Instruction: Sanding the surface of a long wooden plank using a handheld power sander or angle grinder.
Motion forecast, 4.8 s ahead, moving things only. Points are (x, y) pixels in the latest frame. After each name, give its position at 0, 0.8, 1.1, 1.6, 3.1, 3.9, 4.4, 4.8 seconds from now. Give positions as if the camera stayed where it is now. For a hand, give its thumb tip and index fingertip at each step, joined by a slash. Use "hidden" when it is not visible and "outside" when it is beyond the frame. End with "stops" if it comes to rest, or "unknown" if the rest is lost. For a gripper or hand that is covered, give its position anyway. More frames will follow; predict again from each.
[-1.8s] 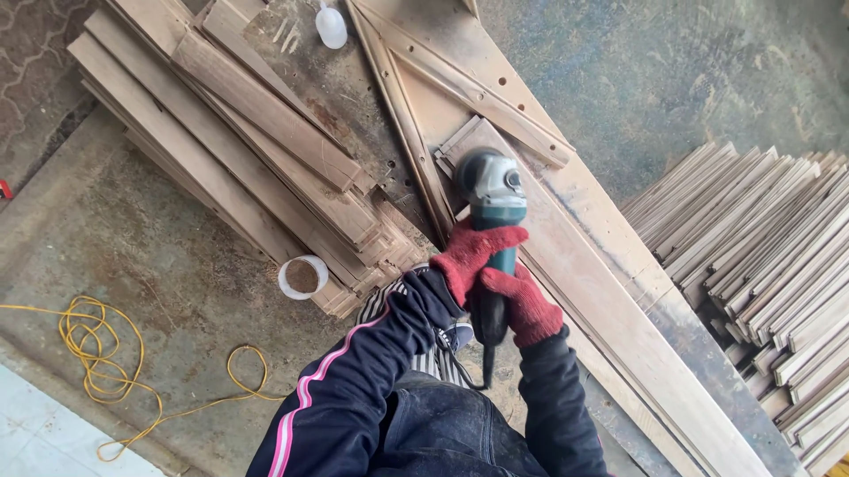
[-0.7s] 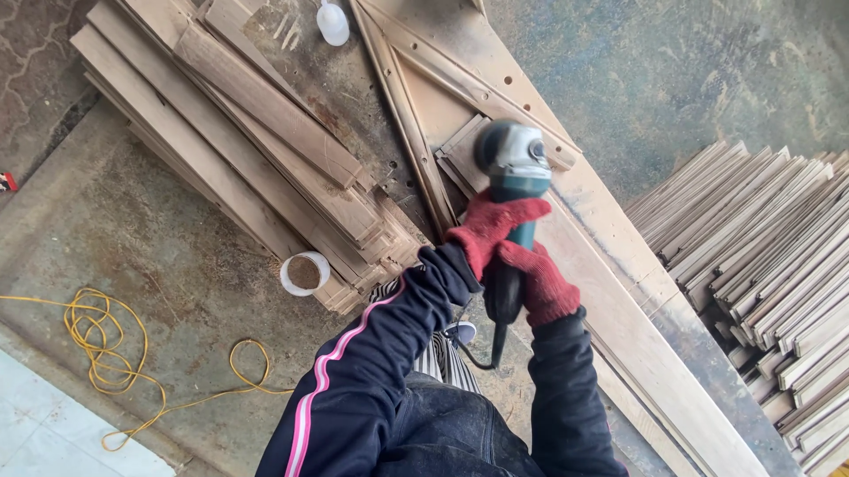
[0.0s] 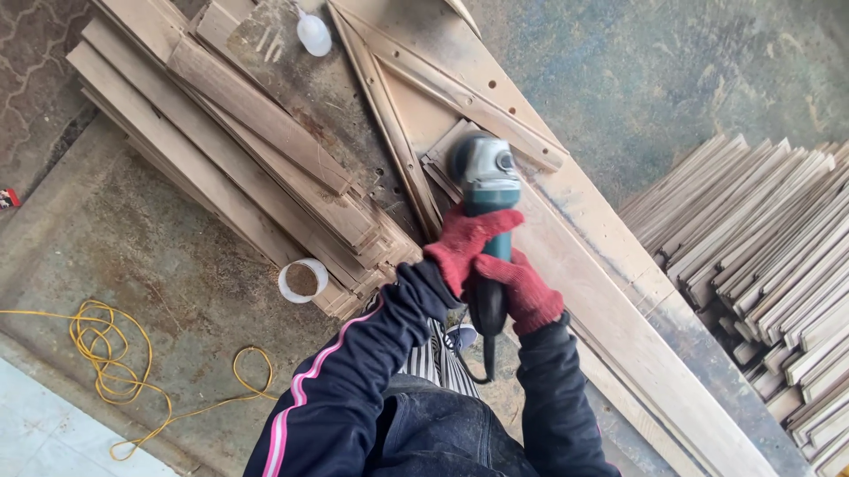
teal and silver angle grinder: (492, 225) (559, 288) (489, 205) (581, 297) (549, 279) (487, 248) (483, 252) (491, 239)
left hand: (515, 211)/(502, 201) (601, 293)/(579, 269) (516, 197)/(500, 185) (622, 306)/(598, 281) (576, 284)/(561, 262) (517, 247)/(504, 229) (511, 250)/(498, 232) (515, 234)/(501, 218)
right hand: (465, 260)/(471, 256) (539, 317)/(536, 309) (469, 237)/(471, 233) (557, 322)/(552, 320) (523, 302)/(521, 300) (461, 278)/(464, 271) (451, 281)/(455, 277) (461, 272)/(465, 269)

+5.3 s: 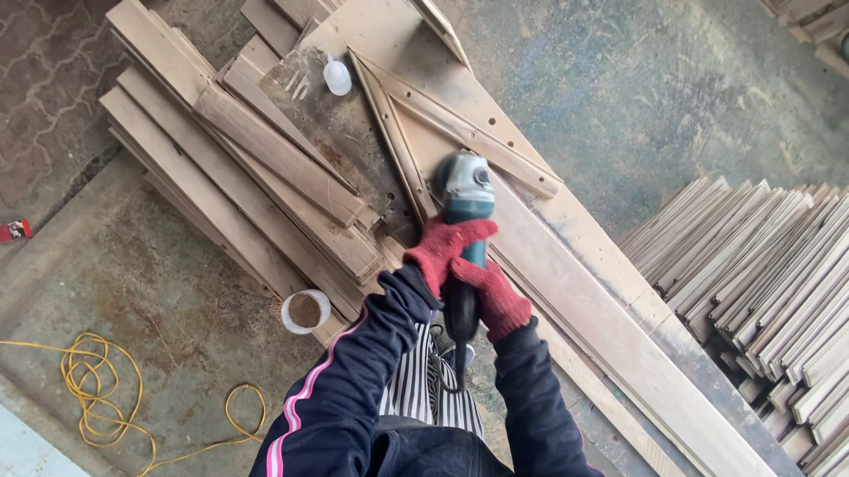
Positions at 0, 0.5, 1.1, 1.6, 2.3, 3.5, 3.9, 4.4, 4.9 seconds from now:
teal and silver angle grinder: (466, 236) (459, 228) (475, 220) (472, 220) (517, 256) (565, 310) (477, 214) (493, 255) (479, 258)
left hand: (492, 227)/(477, 218) (486, 221)/(473, 210) (504, 210)/(486, 200) (500, 211)/(483, 202) (550, 250)/(532, 234) (604, 314)/(579, 295) (506, 203)/(487, 193) (517, 244)/(501, 232) (502, 249)/(487, 234)
right hand: (444, 261)/(449, 265) (441, 258)/(446, 260) (461, 249)/(463, 250) (458, 249)/(462, 255) (500, 281)/(499, 282) (551, 329)/(543, 333) (466, 237)/(465, 241) (472, 275)/(472, 275) (460, 273)/(461, 278)

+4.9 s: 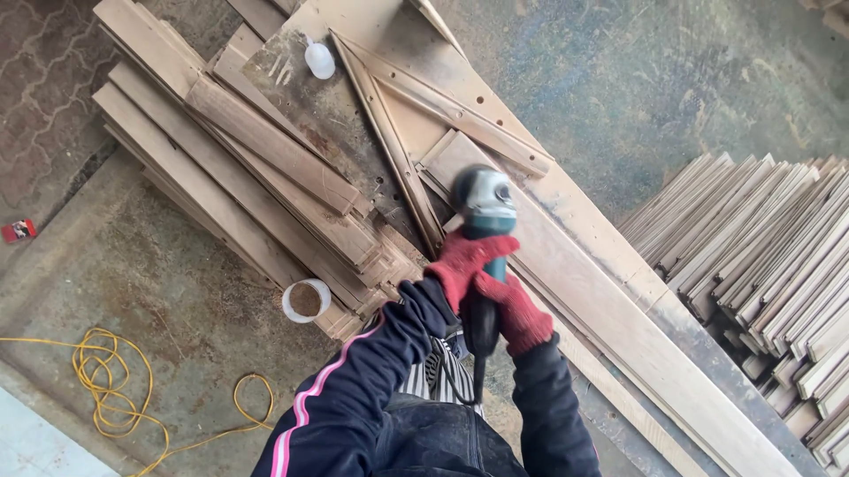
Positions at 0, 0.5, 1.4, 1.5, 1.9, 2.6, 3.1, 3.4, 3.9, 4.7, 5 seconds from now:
teal and silver angle grinder: (486, 252) (462, 198) (522, 274) (516, 266) (582, 336) (600, 356) (539, 285) (599, 351) (595, 351) (547, 291) (577, 342)
left hand: (509, 240)/(493, 226) (486, 186)/(470, 179) (548, 261)/(529, 254) (541, 260)/(522, 248) (611, 341)/(586, 316) (637, 364)/(609, 336) (565, 278)/(542, 267) (636, 357)/(609, 332) (628, 361)/(605, 334) (580, 295)/(556, 274) (610, 349)/(588, 325)
right hand: (465, 268)/(468, 273) (440, 222)/(445, 227) (511, 297)/(510, 301) (507, 292)/(507, 296) (565, 356)/(561, 355) (587, 375)/(580, 373) (535, 307)/(531, 312) (586, 370)/(580, 366) (578, 372)/(571, 368) (530, 316)/(525, 313) (561, 364)/(557, 360)

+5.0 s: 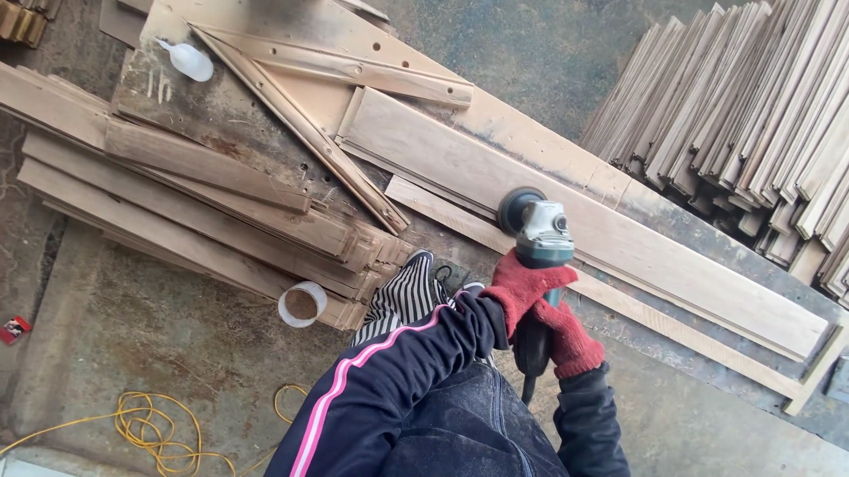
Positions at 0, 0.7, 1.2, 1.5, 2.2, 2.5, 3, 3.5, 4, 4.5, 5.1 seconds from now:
teal and silver angle grinder: (540, 274) (437, 171) (620, 291) (553, 239) (572, 266) (537, 246) (386, 170) (576, 256) (494, 214) (387, 158) (362, 155)
left hand: (571, 272)/(550, 252) (462, 152)/(442, 149) (660, 288)/(633, 269) (586, 231)/(562, 217) (603, 262)/(578, 243) (569, 237)/(545, 222) (411, 149)/(392, 151) (614, 251)/(587, 233) (528, 202)/(503, 193) (413, 140)/(394, 140) (387, 136)/(368, 136)
right hand: (528, 301)/(526, 298) (422, 198)/(432, 205) (616, 304)/(601, 303) (547, 255)/(541, 264) (559, 278)/(552, 286) (529, 263)/(524, 268) (380, 197)/(389, 203) (565, 273)/(558, 277) (489, 234)/(487, 239) (374, 184)/(389, 193) (352, 183)/(366, 191)

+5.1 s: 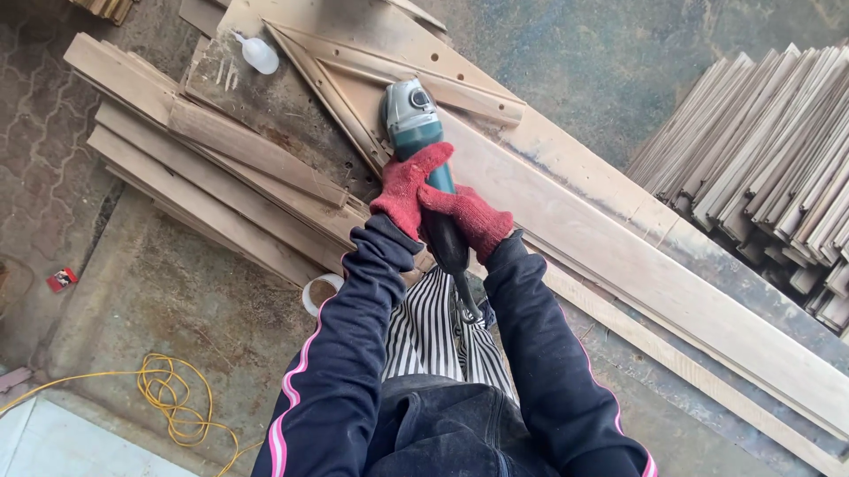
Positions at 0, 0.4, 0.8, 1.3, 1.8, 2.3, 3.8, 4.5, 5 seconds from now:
teal and silver angle grinder: (424, 166) (568, 279) (508, 254) (458, 204) (592, 318) (577, 304) (596, 334) (615, 319) (598, 312)
left hand: (451, 150)/(431, 146) (606, 277)/(578, 254) (541, 244)/(520, 225) (481, 188)/(462, 185) (623, 321)/(603, 295) (597, 296)/(579, 282) (624, 337)/(600, 311) (620, 308)/(614, 294) (628, 317)/(609, 293)
right hand: (414, 192)/(424, 201) (557, 296)/(551, 290) (498, 274)/(495, 276) (444, 232)/(453, 242) (577, 334)/(572, 338) (576, 331)/(573, 335) (585, 352)/(578, 355) (610, 336)/(597, 338) (597, 329)/(584, 331)

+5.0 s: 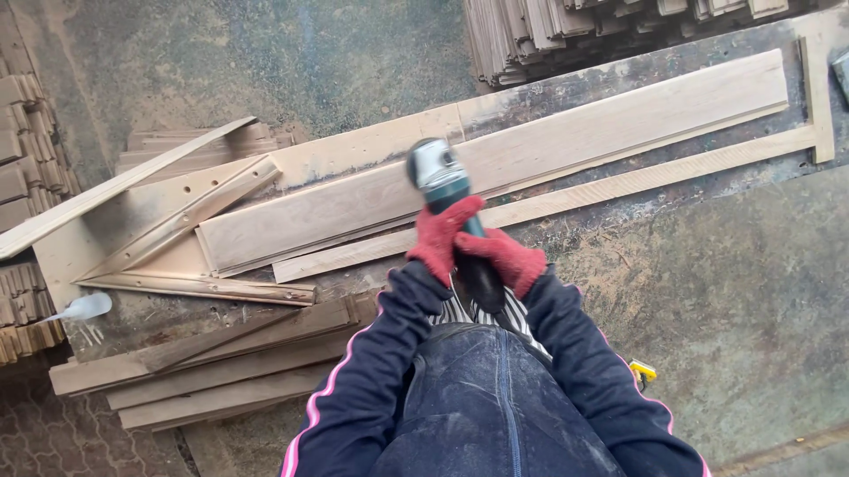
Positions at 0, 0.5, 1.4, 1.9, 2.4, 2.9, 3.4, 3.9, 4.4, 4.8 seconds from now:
teal and silver angle grinder: (455, 219) (503, 218) (486, 224) (514, 219) (544, 214) (431, 236) (494, 224) (542, 208) (425, 228) (526, 212)
left hand: (482, 198)/(463, 190) (517, 193)/(501, 190) (509, 206)/(498, 200) (536, 198)/(516, 197) (553, 189)/(544, 195) (444, 215)/(431, 218) (509, 210)/(492, 204) (555, 188)/(546, 190) (445, 210)/(428, 204) (541, 195)/(529, 192)
right hand: (452, 237)/(457, 244) (490, 234)/(495, 245) (481, 242)/(486, 249) (502, 241)/(507, 251) (530, 235)/(533, 246) (436, 260)/(448, 264) (485, 251)/(490, 255) (538, 222)/(535, 232) (428, 253)/(436, 257) (518, 234)/(517, 241)

